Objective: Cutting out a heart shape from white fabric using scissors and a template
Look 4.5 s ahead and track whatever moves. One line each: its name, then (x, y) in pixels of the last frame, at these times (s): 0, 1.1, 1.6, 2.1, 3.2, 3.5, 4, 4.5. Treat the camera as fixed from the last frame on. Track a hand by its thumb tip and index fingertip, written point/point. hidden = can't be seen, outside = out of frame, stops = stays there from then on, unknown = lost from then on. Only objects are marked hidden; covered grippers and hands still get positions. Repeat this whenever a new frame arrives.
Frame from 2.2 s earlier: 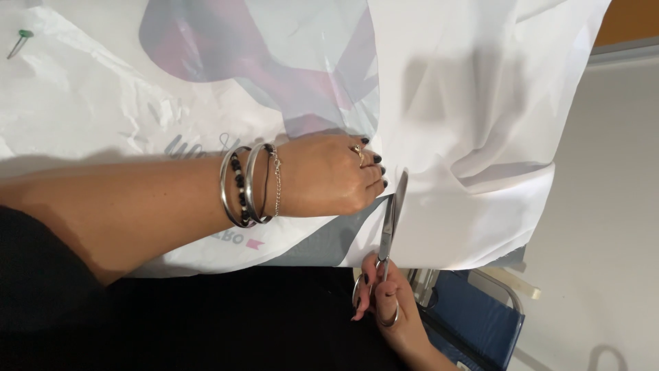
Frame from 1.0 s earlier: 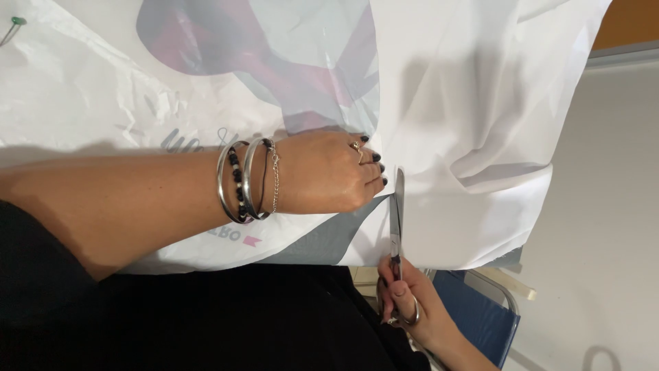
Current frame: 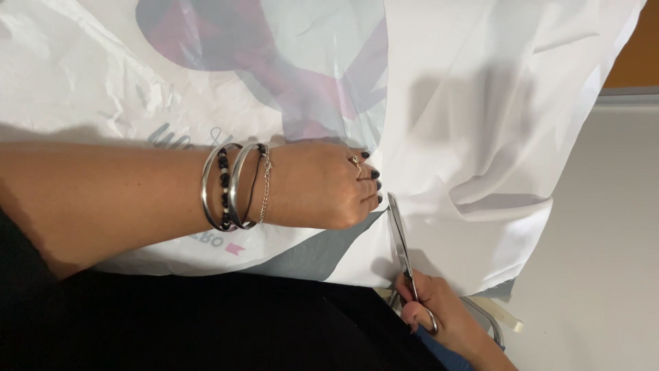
metal scissors: (405, 263) (402, 257) (399, 248) (396, 247) (393, 238) (393, 230) (389, 228) (394, 224)
left hand: (361, 179)/(351, 190) (357, 170)/(342, 185) (350, 170)/(331, 186) (349, 170)/(331, 187) (337, 171)/(339, 185) (340, 169)/(349, 183) (342, 170)/(350, 184) (339, 129)/(328, 155)
right hand: (405, 301)/(418, 305) (401, 292)/(411, 298) (396, 292)/(404, 294) (396, 290)/(406, 294) (389, 284)/(397, 294) (392, 273)/(392, 279) (379, 267)/(384, 274) (385, 262)/(387, 268)

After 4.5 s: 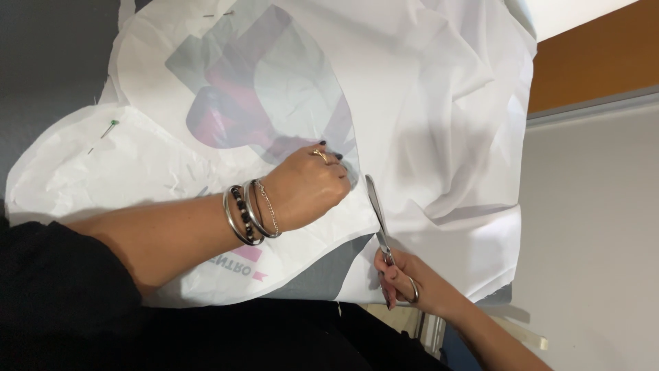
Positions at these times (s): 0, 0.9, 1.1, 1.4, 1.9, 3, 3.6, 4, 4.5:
metal scissors: (382, 238) (379, 233) (378, 222) (378, 221) (377, 215) (375, 202) (374, 199) (374, 184) (372, 185)
left hand: (327, 173)/(322, 193) (332, 177)/(334, 186) (332, 175)/(338, 183) (334, 177)/(344, 178) (332, 175)/(337, 186) (329, 160)/(340, 141) (329, 156)/(340, 138) (327, 152)/(340, 135) (326, 152)/(340, 136)
right hand: (381, 268)/(386, 277) (375, 261)/(377, 269) (373, 245)/(380, 259) (371, 242)/(379, 258) (368, 234)/(379, 253) (371, 219)/(379, 252) (368, 218)/(375, 242) (371, 202)/(374, 225) (368, 205)/(373, 225)

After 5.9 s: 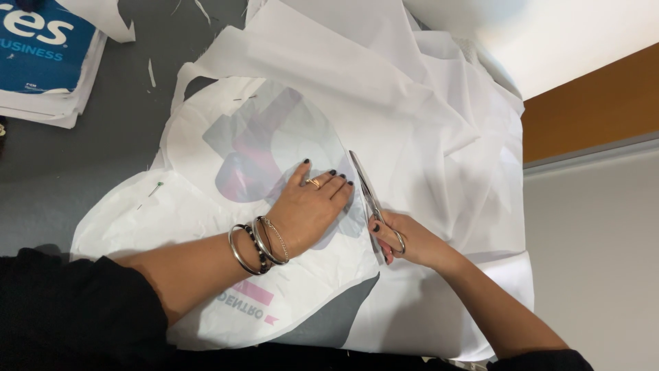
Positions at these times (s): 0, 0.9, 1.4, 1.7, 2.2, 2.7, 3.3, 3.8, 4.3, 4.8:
metal scissors: (372, 202) (368, 191) (371, 194) (372, 192) (363, 174) (367, 176) (367, 176) (361, 165) (360, 161) (356, 150)
left hand: (335, 204)/(347, 188) (336, 204)/(348, 187) (338, 194)/(350, 183) (332, 170)/(330, 153) (329, 162)/(331, 146) (325, 164)/(330, 147) (316, 153)/(322, 142) (316, 150)/(323, 134) stops
right hand: (368, 222)/(381, 246) (363, 207)/(377, 229) (363, 211)/(382, 234) (364, 211)/(384, 233) (364, 192)/(374, 216) (369, 195)/(372, 213) (370, 196)/(377, 212) (365, 188)/(375, 204) (366, 183)/(373, 199) (362, 178)/(373, 186)

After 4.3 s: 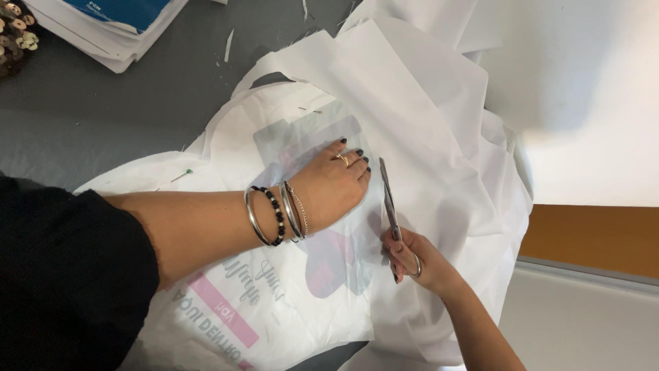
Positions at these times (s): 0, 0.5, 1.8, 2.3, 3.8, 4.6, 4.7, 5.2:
metal scissors: (391, 213) (392, 201) (394, 176) (394, 171) (392, 144) (414, 121) (400, 116) (389, 135)
large white fabric sheet: (448, 213) (448, 213) (448, 213) (448, 213) (448, 213) (457, 191) (459, 188) (453, 187)
left hand: (352, 184)/(365, 173) (350, 186)/(367, 169) (355, 188)/(373, 171) (356, 185)/(371, 170) (356, 187)/(371, 173) (304, 54)/(282, 42) (320, 56)/(290, 38) (326, 58)/(324, 20)
right hand: (391, 239)/(388, 255) (389, 232)/(393, 242) (396, 210)/(401, 213) (398, 205)/(403, 207) (396, 185)/(410, 177) (376, 157)/(372, 159) (365, 144)/(359, 148) (343, 164)/(353, 161)

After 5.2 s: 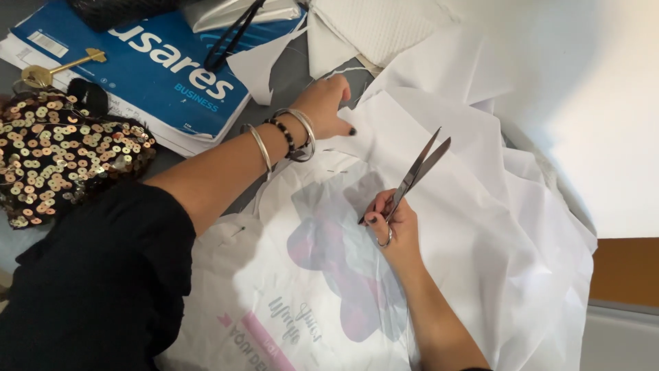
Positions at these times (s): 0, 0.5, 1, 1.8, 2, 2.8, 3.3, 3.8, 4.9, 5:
metal scissors: (406, 185) (405, 181) (439, 188) (417, 186) (414, 183) (413, 183) (416, 183) (412, 177) (407, 172) (406, 171)
large white fabric sheet: (484, 227) (480, 225) (477, 224) (469, 217) (467, 215) (465, 218) (466, 218) (466, 216) stops
left hand: (349, 128)/(344, 101) (356, 115)/(356, 104) (360, 141)/(369, 129) (358, 132)/(380, 128) (354, 131)/(380, 129) (350, 129)/(383, 126) (353, 131)/(382, 125) (354, 137)/(385, 128) stops
right hand: (367, 213)/(377, 210) (367, 207)/(376, 209) (442, 233)/(455, 223) (430, 214)/(440, 212) (426, 211)/(436, 208) (427, 210)/(440, 205) (432, 211)/(446, 205) (433, 207)/(439, 201) (431, 202)/(444, 191) (427, 204)/(443, 189)

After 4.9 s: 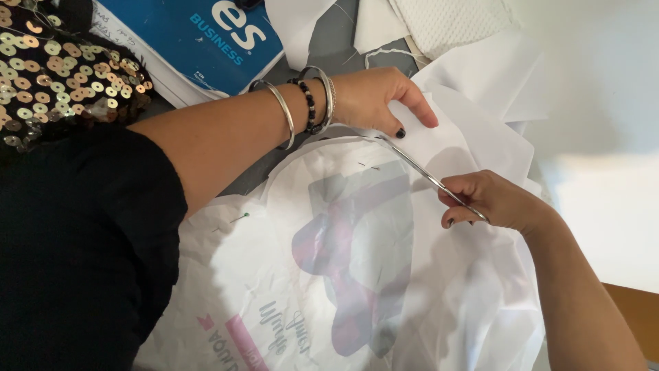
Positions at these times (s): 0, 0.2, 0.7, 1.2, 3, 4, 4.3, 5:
metal scissors: (431, 179) (431, 179) (434, 179) (435, 176) outside (466, 361) (472, 357) (472, 357)
printed heart template with pinned fabric backing: (293, 281) (293, 281) (293, 281) (293, 281) (293, 281) (279, 270) (285, 250) (255, 213)
large white fabric sheet: (486, 239) (487, 238) (490, 238) (491, 236) hidden (493, 312) stops
right hand: (449, 217)/(469, 210) (445, 219)/(468, 208) (451, 217)/(469, 209) (449, 216)/(475, 200) outside/(481, 367) outside outside/(409, 332) outside/(365, 340)

